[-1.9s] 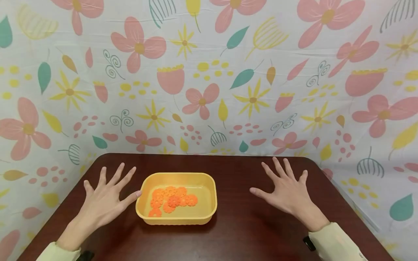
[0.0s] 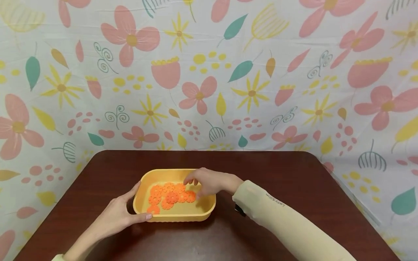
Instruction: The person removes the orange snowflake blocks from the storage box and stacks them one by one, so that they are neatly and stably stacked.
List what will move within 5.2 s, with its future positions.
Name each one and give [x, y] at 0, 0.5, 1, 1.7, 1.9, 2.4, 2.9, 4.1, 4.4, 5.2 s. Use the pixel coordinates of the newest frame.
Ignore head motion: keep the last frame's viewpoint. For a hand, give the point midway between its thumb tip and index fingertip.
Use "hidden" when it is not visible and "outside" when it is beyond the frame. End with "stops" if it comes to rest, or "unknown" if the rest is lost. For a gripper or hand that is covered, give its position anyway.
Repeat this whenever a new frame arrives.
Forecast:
orange snowflake block: [189, 196] [189, 196] [185, 197] [185, 197] [185, 197] [186, 199] [185, 201] [185, 199] [185, 199] [204, 180]
right hand: [197, 192] [197, 197] [191, 199] [194, 199] [193, 198] [196, 196] [195, 202] [192, 200] [193, 200] [210, 181]

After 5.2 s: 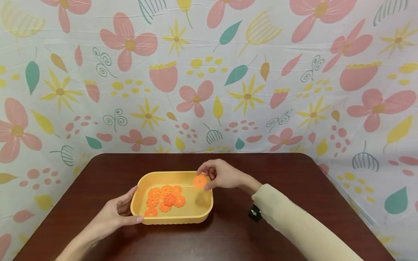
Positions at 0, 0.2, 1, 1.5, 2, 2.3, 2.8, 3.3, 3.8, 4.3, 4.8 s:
orange snowflake block: [201, 181] [213, 177] [240, 183] [245, 186] [246, 188] stops
right hand: [207, 183] [220, 179] [249, 183] [254, 187] [253, 189] [254, 189] [255, 189] [254, 190] [236, 183] [204, 188] [189, 196]

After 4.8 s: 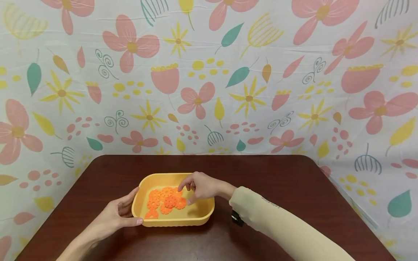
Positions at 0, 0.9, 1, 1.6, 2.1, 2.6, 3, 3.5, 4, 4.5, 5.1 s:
orange snowflake block: [180, 203] [180, 203] [180, 203] [180, 203] [179, 203] [180, 203] [179, 203] [177, 202] [177, 197] [190, 185] [227, 178]
right hand: [190, 198] [187, 205] [187, 205] [186, 204] [186, 204] [188, 205] [187, 204] [186, 204] [185, 198] [197, 185] [235, 179]

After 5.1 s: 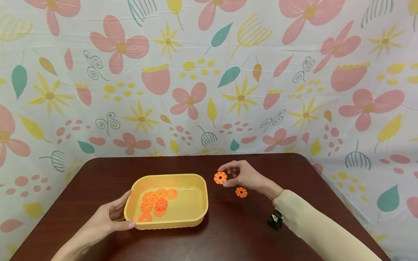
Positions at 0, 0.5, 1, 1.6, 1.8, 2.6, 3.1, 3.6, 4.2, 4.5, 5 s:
orange snowflake block: [220, 178] [238, 184] [241, 190] stops
right hand: [228, 179] [245, 184] [249, 189] [248, 191] [249, 192] [249, 193] [249, 193] [246, 189] [208, 184] [188, 190] [171, 199]

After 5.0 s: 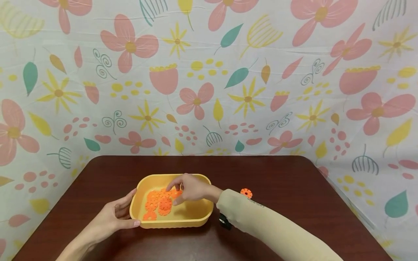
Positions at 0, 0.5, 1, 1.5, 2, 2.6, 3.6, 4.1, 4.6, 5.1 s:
dark orange snowflake block: [166, 204] [166, 204] [166, 204] [167, 204] [167, 205] [167, 204] [168, 205] [175, 198] [195, 189] [219, 183]
right hand: [177, 199] [173, 204] [173, 205] [173, 206] [174, 207] [174, 205] [176, 208] [182, 201] [201, 190] [226, 185]

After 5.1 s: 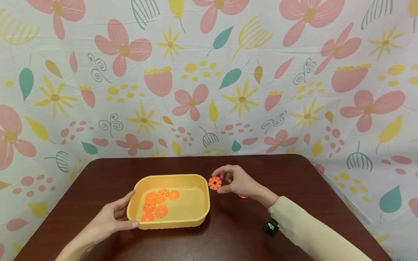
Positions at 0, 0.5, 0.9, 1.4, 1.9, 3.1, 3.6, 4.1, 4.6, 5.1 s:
dark orange snowflake block: [215, 183] [238, 187] [244, 190] stops
right hand: [222, 185] [245, 188] [252, 190] [252, 192] [251, 192] [250, 194] [250, 194] [244, 189] [219, 191] [192, 199]

